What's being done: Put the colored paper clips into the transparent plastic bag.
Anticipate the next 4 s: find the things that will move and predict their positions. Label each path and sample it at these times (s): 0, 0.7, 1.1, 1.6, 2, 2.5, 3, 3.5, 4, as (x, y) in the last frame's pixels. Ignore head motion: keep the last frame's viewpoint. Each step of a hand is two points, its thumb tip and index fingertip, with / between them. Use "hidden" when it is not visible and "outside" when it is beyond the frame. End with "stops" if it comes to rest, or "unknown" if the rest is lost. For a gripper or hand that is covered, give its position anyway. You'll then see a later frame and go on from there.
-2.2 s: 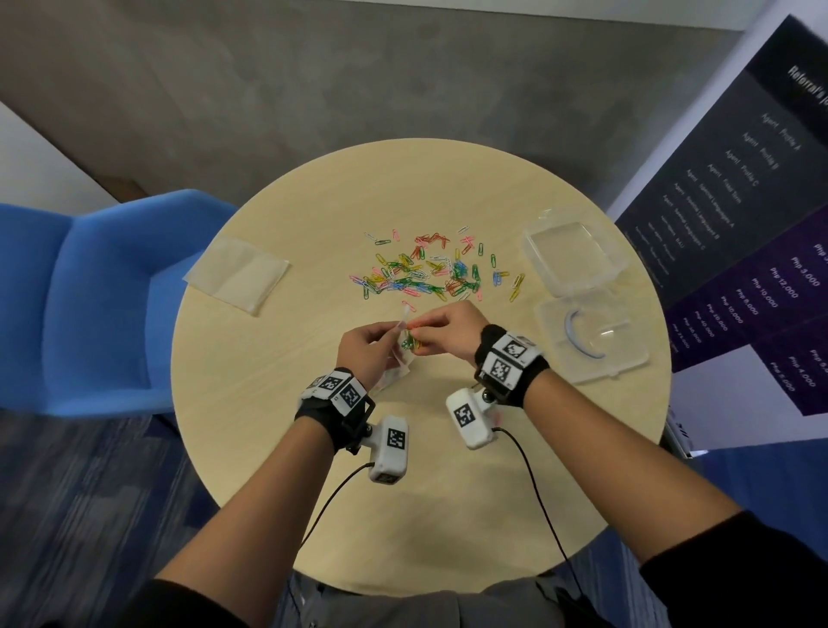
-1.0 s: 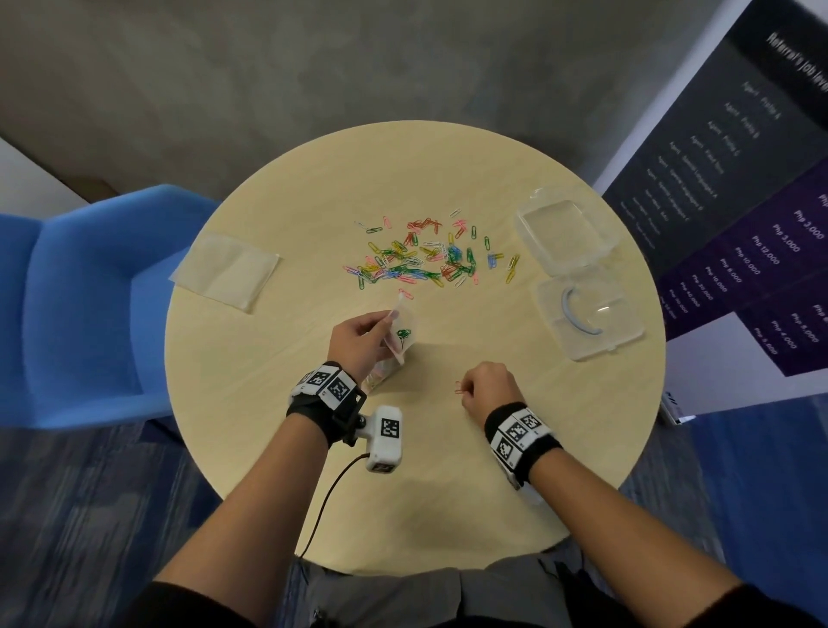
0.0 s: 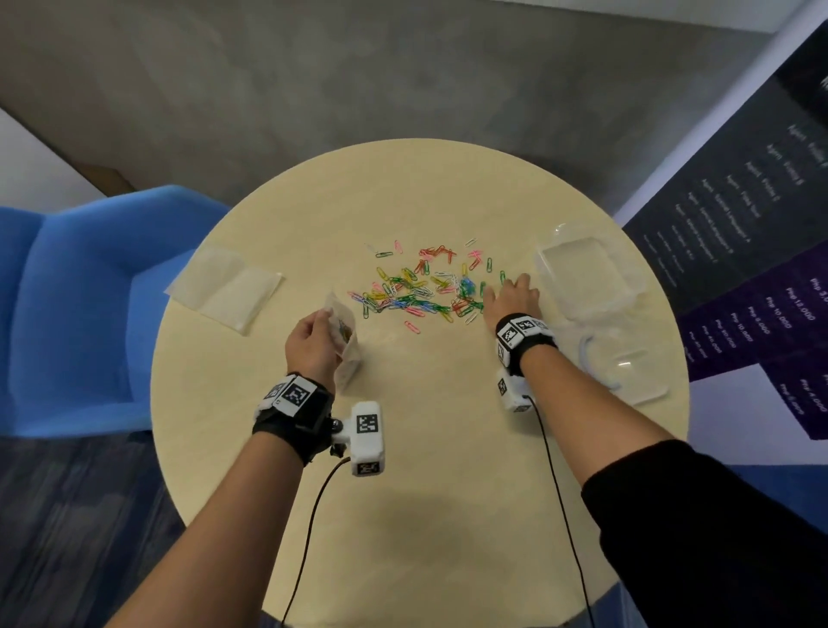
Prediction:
transparent plastic bag: (344, 339) (373, 351) (368, 352) (381, 348) (386, 341) (379, 346) (325, 343) (323, 340) (364, 331)
colored paper clips: (427, 285) (423, 285) (420, 287) (414, 280) (414, 280) (414, 280) (407, 278) (431, 286) (434, 292)
left hand: (328, 310)/(337, 312) (360, 330)/(366, 334) (359, 324)/(362, 330) (375, 318)/(377, 324) (384, 320)/(389, 326) (372, 316)/(377, 320) (302, 306)/(309, 309) (310, 309)/(316, 312) (354, 309)/(359, 314)
right hand: (490, 287)/(507, 290) (445, 303)/(461, 278) (468, 309)/(467, 306) (396, 332)/(394, 326) (405, 336)/(389, 330) (389, 328)/(396, 314) (367, 308)/(364, 285) (399, 315)/(391, 308) (431, 291)/(431, 283)

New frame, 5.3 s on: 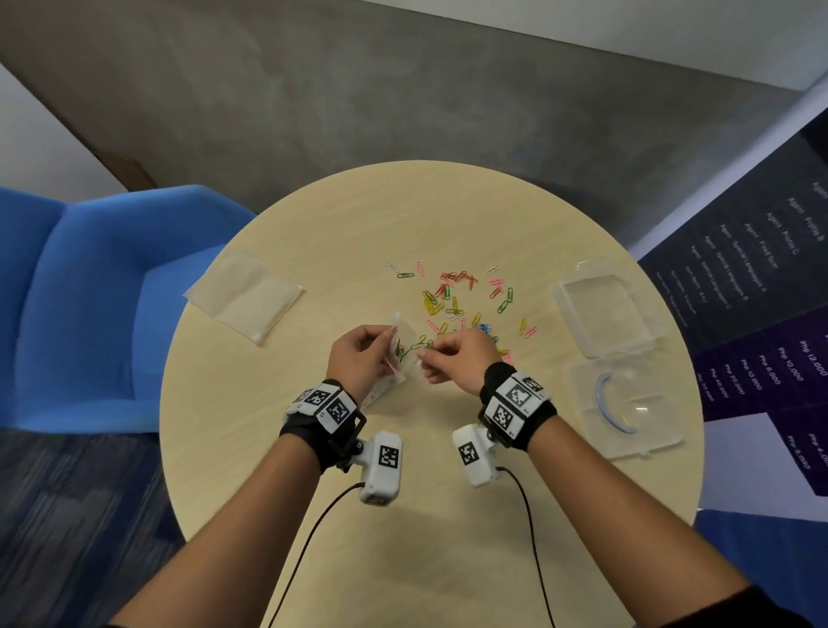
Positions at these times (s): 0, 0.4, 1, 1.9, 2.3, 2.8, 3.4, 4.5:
transparent plastic bag: (399, 357) (396, 360) (372, 359) (390, 361) (371, 369) (343, 360) (346, 367) (389, 375)
colored paper clips: (459, 308) (459, 308) (442, 314) (443, 345) (484, 331) (484, 331) (484, 331) (485, 368)
left hand: (391, 329)/(396, 334) (392, 333)/(397, 338) (361, 325)/(365, 328) (382, 335)/(387, 339) (369, 332)/(373, 336) (332, 329)/(338, 330) (334, 334)/(341, 335) (379, 353)/(383, 359)
right hand: (419, 352)/(422, 361) (416, 357)/(397, 364) (433, 278)/(456, 260) (428, 331)/(421, 323) (380, 352)/(375, 334) (400, 283)/(393, 267) (390, 358)/(390, 323) (479, 353)/(480, 344)

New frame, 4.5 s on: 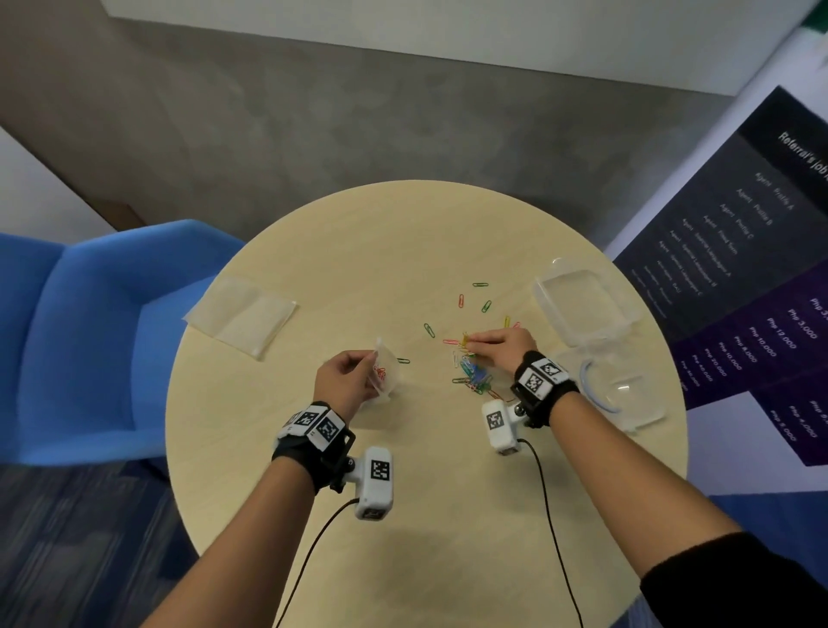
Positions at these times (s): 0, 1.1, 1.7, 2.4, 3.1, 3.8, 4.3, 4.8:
transparent plastic bag: (384, 373) (387, 378) (383, 374) (401, 377) (405, 384) (410, 384) (410, 382) (400, 385)
colored paper clips: (474, 360) (472, 366) (469, 370) (486, 369) (496, 365) (467, 366) (465, 382) (411, 377)
left hand: (373, 353)/(377, 358) (376, 357)/(380, 362) (368, 353)/(372, 355) (394, 358)/(396, 362) (403, 358)/(406, 363) (400, 363)/(403, 368) (401, 360)/(403, 364) (396, 356)/(399, 362)
right hand: (467, 347)/(467, 339) (473, 309)/(457, 308) (461, 347)/(465, 322) (492, 357)/(495, 350) (408, 377)/(408, 371) (471, 393)/(467, 359) (488, 380)/(483, 379) (410, 362)/(409, 358)

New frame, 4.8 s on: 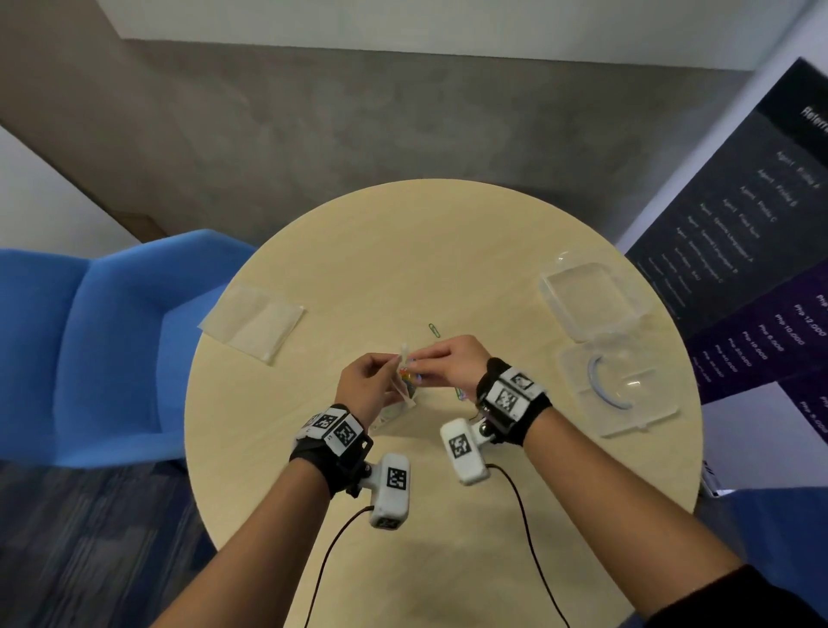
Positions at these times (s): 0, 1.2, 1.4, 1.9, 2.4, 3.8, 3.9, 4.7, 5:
transparent plastic bag: (402, 387) (365, 385) (367, 389) (375, 389) (386, 390) (399, 385) (401, 386) (409, 389) (409, 390)
colored paper clips: (411, 379) (461, 391) (461, 391) (471, 399) (478, 390) (401, 376) (404, 376) (411, 382) (412, 386)
left hand: (397, 359)/(400, 365) (354, 362)/(357, 369) (354, 369)/(358, 376) (365, 368)/(369, 375) (375, 371)/(379, 375) (386, 356)/(388, 360) (389, 355)/(392, 359) (397, 363)/(400, 368) (397, 366)/(398, 371)
right hand: (410, 365)/(410, 361) (439, 373)/(444, 368) (424, 345)/(427, 321) (491, 428)/(472, 402) (475, 374)/(475, 370) (489, 401)/(479, 370) (496, 411)/(492, 375) (502, 399)/(492, 397) (504, 372)/(504, 364)

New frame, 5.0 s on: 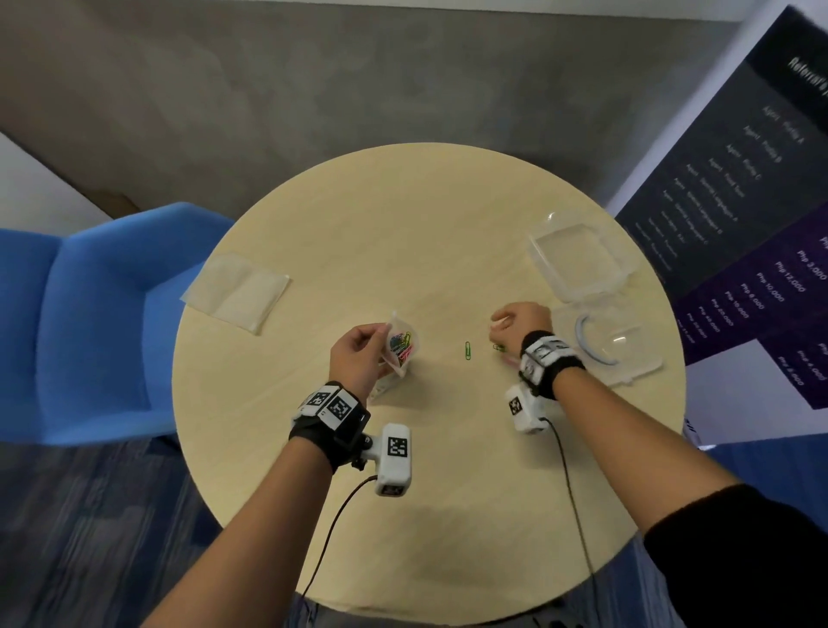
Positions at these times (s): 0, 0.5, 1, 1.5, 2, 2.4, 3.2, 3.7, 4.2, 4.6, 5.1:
transparent plastic bag: (399, 351) (394, 345) (396, 345) (407, 347) (411, 351) (409, 359) (375, 356) (363, 363) (381, 372) (378, 366) (391, 358)
colored paper clips: (401, 346) (398, 340) (399, 342) (408, 347) (412, 352) (400, 350) (374, 344) (364, 357) (380, 367) (376, 371) (389, 363)
left hand: (386, 327)/(387, 333) (385, 323)/(387, 327) (389, 323)/(391, 329) (400, 328)/(402, 336) (404, 332)/(406, 337) (406, 328)/(410, 336) (368, 319)/(376, 324) (365, 329)/(374, 334) (389, 338)/(396, 343) (387, 328)/(392, 324) (394, 328)/(396, 329)
right hand: (493, 333)/(493, 325) (472, 332)/(485, 347) (462, 364)/(462, 367) (528, 345)/(513, 343) (478, 355)/(483, 359) (417, 348)/(423, 351) (421, 416)/(432, 410) (411, 371)/(421, 374) (415, 351)/(408, 329) (405, 341)/(406, 341) (409, 332)/(409, 335)

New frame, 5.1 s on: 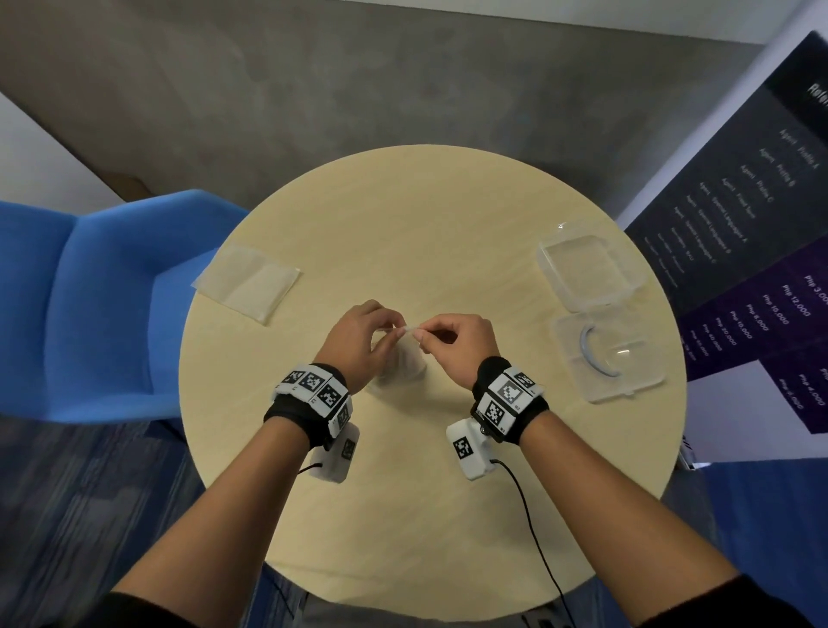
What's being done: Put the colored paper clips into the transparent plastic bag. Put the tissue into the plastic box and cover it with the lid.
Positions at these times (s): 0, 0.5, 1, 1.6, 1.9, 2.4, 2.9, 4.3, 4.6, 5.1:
transparent plastic bag: (401, 356) (399, 334) (385, 400) stops
colored paper clips: (400, 361) (399, 339) (385, 406) stops
white tissue: (247, 282) (247, 282) (247, 282) (245, 284) (255, 279) (403, 265) (488, 383) (482, 387) hidden hidden
clear plastic box: (589, 271) (589, 271) (589, 271) (569, 261) (493, 284) (483, 382) (495, 394) (495, 394) (495, 394) (500, 387)
clear lid with blue handle: (608, 354) (608, 354) (608, 354) (608, 354) (608, 354) (608, 354) (608, 354) (515, 345) (478, 375) (490, 372)
left hand: (402, 328)/(404, 328) (361, 318)/(362, 324) (355, 359)/(354, 364) (263, 317)/(258, 319) (262, 297)/(260, 299) (389, 288)/(375, 293) (472, 383)/(459, 378) (431, 332)/(428, 325) (443, 374)/(429, 348) (446, 368)/(433, 364)
right hand: (416, 332)/(416, 335) (439, 316)/(436, 322) (424, 359)/(419, 362) (546, 294)/(551, 280) (498, 314)/(494, 313) (495, 402)/(487, 385) (512, 379)/(510, 379) (515, 404)/(529, 315) (491, 437)/(479, 344) (533, 374)/(543, 352)

